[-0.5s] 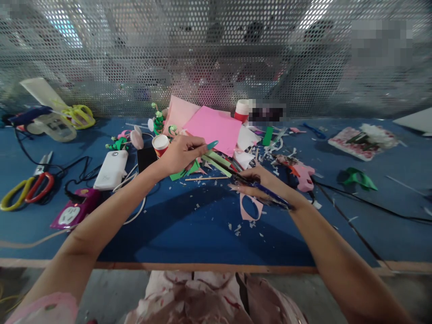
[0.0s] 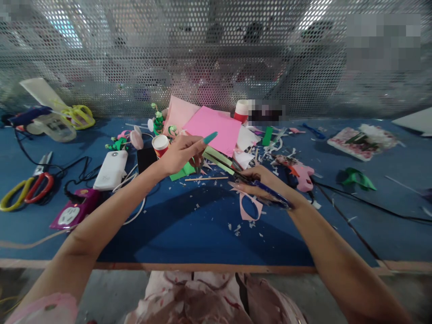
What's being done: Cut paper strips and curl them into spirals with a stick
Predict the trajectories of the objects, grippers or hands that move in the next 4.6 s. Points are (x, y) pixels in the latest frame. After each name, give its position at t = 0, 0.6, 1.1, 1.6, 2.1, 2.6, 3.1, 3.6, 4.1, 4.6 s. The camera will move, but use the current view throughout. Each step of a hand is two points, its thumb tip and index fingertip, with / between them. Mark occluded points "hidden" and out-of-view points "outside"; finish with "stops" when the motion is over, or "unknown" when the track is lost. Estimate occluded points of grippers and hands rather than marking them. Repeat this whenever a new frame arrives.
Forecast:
blue-handled scissors: (250, 180) (243, 184) (240, 184) (239, 184) (239, 184) (237, 186) (254, 164) (245, 157) (257, 172) (257, 172)
long light green paper strip: (217, 158) (217, 166) (216, 167) (217, 168) (217, 168) (218, 172) (208, 136) (217, 159) (213, 163) (208, 161)
left hand: (214, 145)/(202, 158) (212, 157)/(212, 160) (208, 160)/(210, 162) (209, 162)/(211, 164) (210, 162)/(211, 165) (212, 165)/(212, 168) (195, 137)/(200, 139) (205, 157)/(208, 161) (202, 159)/(208, 167) (199, 164)/(201, 161)
right hand: (232, 189)/(243, 191) (230, 189)/(237, 191) (228, 192)/(240, 192) (229, 191)/(241, 192) (229, 191)/(244, 192) (229, 194)/(247, 193) (248, 165)/(257, 171) (237, 160)/(237, 164) (219, 165)/(228, 171) (215, 160)/(216, 166)

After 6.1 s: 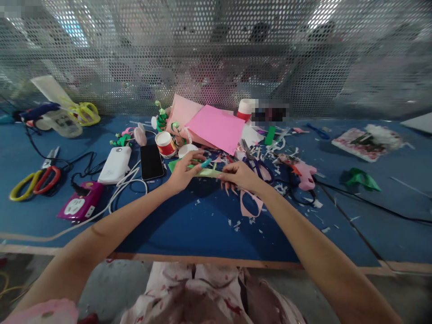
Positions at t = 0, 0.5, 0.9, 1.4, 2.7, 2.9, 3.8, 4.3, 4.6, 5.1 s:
long light green paper strip: (210, 173) (206, 150) (213, 161) (215, 167) (199, 160) (196, 160) (208, 156) (214, 155) (219, 167) (219, 171)
left hand: (204, 165)/(204, 159) (204, 163)/(206, 164) (206, 168)/(205, 166) (214, 179)/(217, 173) (206, 166)/(207, 174) (204, 163)/(204, 171) (205, 167)/(203, 181) (208, 169)/(206, 182) (215, 174)/(208, 188) (218, 176)/(212, 178)
right hand: (213, 177)/(223, 183) (229, 154)/(235, 168) (258, 138)/(236, 154) (222, 159)/(220, 163) (230, 151)/(228, 151) (225, 155)/(226, 152) (224, 157)/(225, 157) (217, 163)/(221, 166) (212, 174)/(215, 176) (210, 182)/(215, 176)

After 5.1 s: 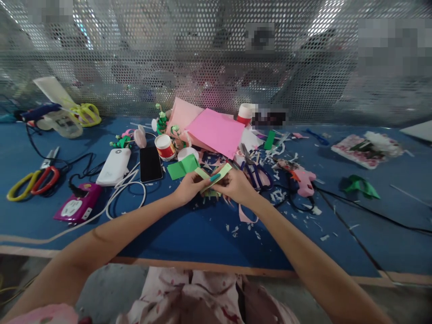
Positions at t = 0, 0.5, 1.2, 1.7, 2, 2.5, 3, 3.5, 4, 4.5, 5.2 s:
long light green paper strip: (217, 176) (211, 177) (201, 177) (201, 181) (204, 177) (204, 175) (204, 180) (198, 176) (205, 171) (200, 184) (202, 179)
left hand: (217, 180)/(210, 182) (211, 175)/(205, 179) (203, 168)/(202, 170) (204, 169)/(202, 171) (203, 170)/(201, 170) (201, 166)/(196, 168) (195, 164)/(192, 168) (183, 157)/(183, 163) (187, 158)/(186, 162) (200, 190)/(208, 171) (197, 175)/(199, 173)
right hand: (208, 186)/(214, 180) (221, 165)/(224, 161) (212, 178)/(204, 169) (211, 186)/(199, 171) (212, 175)/(207, 170) (212, 172)/(212, 166) (208, 176)/(209, 175) (206, 180)/(208, 176) (213, 176)/(214, 170) (204, 185)/(204, 180) (215, 179)/(209, 174)

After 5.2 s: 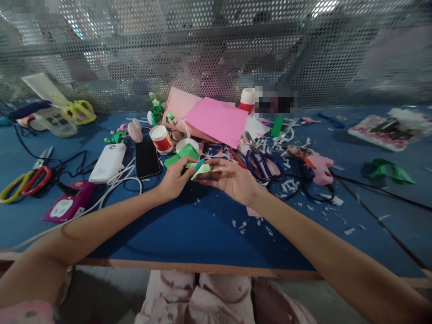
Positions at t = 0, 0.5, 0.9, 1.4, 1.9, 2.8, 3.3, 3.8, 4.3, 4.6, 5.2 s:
long light green paper strip: (202, 170) (207, 177) (203, 173) (197, 164) (201, 168) (203, 166) (208, 185) (200, 168) (207, 168) (204, 169) (200, 173)
left hand: (196, 166)/(199, 165) (202, 175)/(204, 173) (212, 184)/(205, 173) (205, 172)/(196, 167) (200, 165)/(200, 161) (190, 154)/(203, 162) (208, 172)/(206, 175) (212, 176)/(208, 174) (206, 163)/(205, 171) (208, 177)/(204, 168) (212, 182)/(209, 178)
right hand: (216, 169)/(209, 163) (208, 167)/(210, 167) (204, 176)/(210, 160) (204, 173)/(209, 184) (202, 177)/(206, 185) (212, 164)/(220, 176) (210, 173)/(214, 181) (209, 169)/(217, 179) (212, 161)/(217, 176) (209, 165)/(215, 180) (202, 173)/(211, 183)

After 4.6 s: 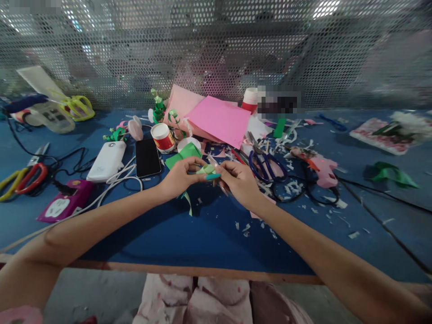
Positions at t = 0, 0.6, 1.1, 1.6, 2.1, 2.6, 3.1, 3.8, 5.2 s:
long light green paper strip: (207, 169) (203, 173) (209, 167) (205, 175) (210, 167) (208, 169) (211, 166) (209, 157) (209, 164)
left hand: (211, 178)/(207, 169) (215, 183)/(212, 179) (210, 172)/(210, 164) (217, 185)/(212, 189) (215, 177)/(212, 177) (213, 168)/(209, 174) (215, 171)/(210, 174) (216, 164)/(212, 163) (215, 168)/(208, 171)
right hand: (213, 166)/(219, 181) (206, 174)/(215, 185) (211, 168)/(217, 182) (213, 181)/(215, 187) (207, 174)/(213, 186) (207, 168)/(213, 182) (215, 162)/(218, 177) (211, 152)/(214, 165) (216, 155)/(217, 169)

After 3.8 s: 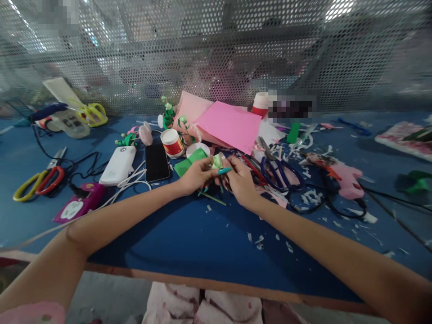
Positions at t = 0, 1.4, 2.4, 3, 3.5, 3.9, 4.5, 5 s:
left hand: (225, 170)/(222, 169) (225, 175)/(217, 177) (226, 174)/(222, 176) (227, 174)/(223, 181) (224, 173)/(217, 170) (225, 177)/(219, 173) stops
right hand: (221, 158)/(224, 171) (226, 162)/(227, 175) (222, 167)/(227, 179) (218, 165)/(224, 181) (223, 163)/(228, 177) stops

